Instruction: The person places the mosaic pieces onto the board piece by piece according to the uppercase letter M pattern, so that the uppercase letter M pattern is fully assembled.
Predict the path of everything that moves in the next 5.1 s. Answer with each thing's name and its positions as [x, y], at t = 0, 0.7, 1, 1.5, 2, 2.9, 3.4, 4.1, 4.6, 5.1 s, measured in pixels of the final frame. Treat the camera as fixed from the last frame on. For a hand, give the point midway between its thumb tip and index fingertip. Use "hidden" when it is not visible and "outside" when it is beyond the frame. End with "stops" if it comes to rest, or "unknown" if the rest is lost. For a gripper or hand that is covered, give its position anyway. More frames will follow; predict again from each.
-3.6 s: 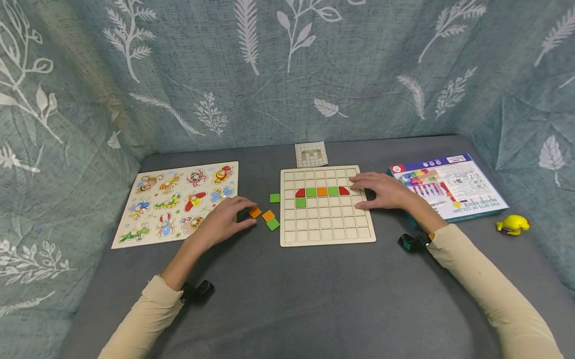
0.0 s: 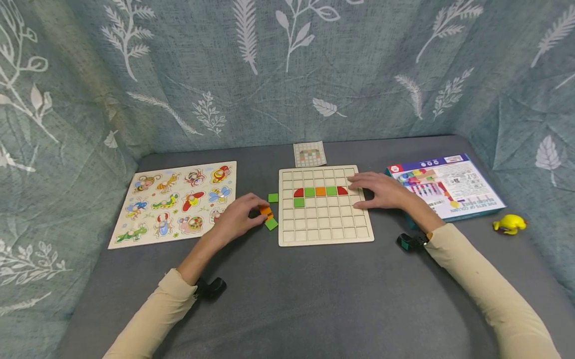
orange square mosaic tile: [265, 210] [286, 212] [290, 213] [297, 212] stops
left hand: [259, 211] [279, 212] [283, 213] [288, 213] [290, 213] [291, 216] [278, 214] [265, 213] [263, 210] [268, 199]

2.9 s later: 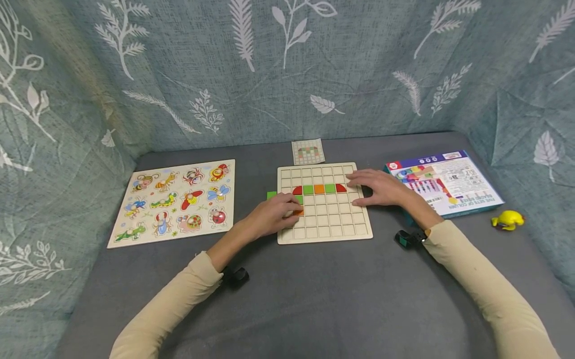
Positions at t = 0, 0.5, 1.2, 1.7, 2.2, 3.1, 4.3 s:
left hand: [290, 214] [277, 212] [264, 211] [262, 209] [267, 197] stops

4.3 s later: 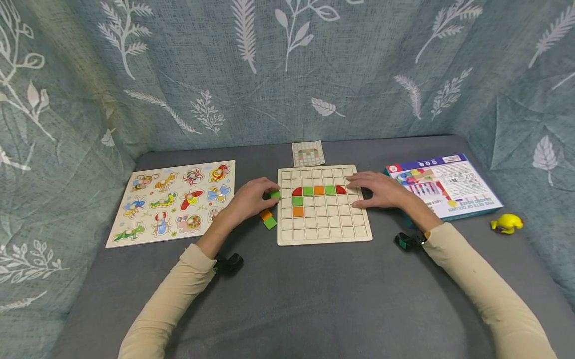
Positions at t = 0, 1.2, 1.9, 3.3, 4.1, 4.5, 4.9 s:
green square mosaic tile: [275, 195] [300, 197] [313, 200] [320, 200] stops
left hand: [269, 195] [293, 199] [307, 202] [295, 208] [256, 222] [259, 224] [261, 225]

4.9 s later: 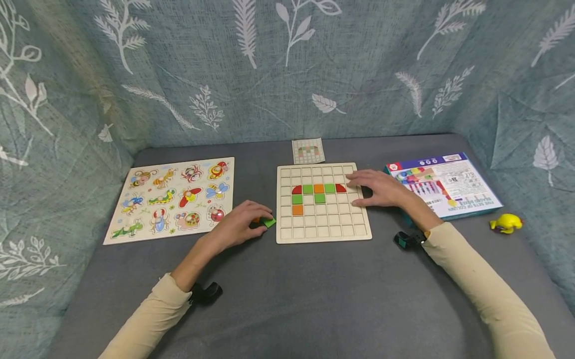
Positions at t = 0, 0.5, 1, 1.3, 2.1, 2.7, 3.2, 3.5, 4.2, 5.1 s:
green square mosaic tile: [269, 221] [271, 222] [272, 213] [279, 210] [305, 200] [317, 197] [332, 197] [339, 197] stops
left hand: [260, 222] [260, 223] [261, 215] [268, 212] [293, 202] [307, 200] [321, 199] [327, 198] [332, 199] [261, 210]

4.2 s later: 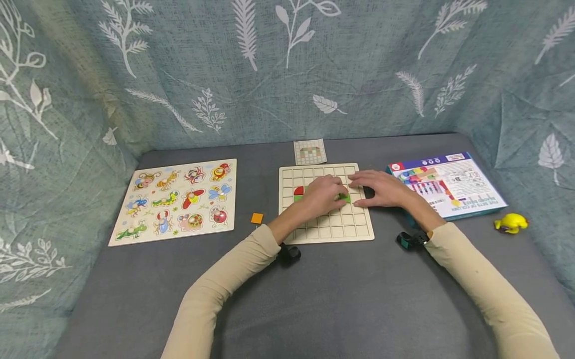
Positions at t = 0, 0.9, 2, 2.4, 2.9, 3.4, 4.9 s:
orange square mosaic tile: [257, 218] [257, 218] [260, 223] [260, 224] [270, 217] [293, 210] [340, 209]
left hand: [334, 200] [263, 211] [256, 222] [256, 223] [266, 217] [286, 211] [331, 211]

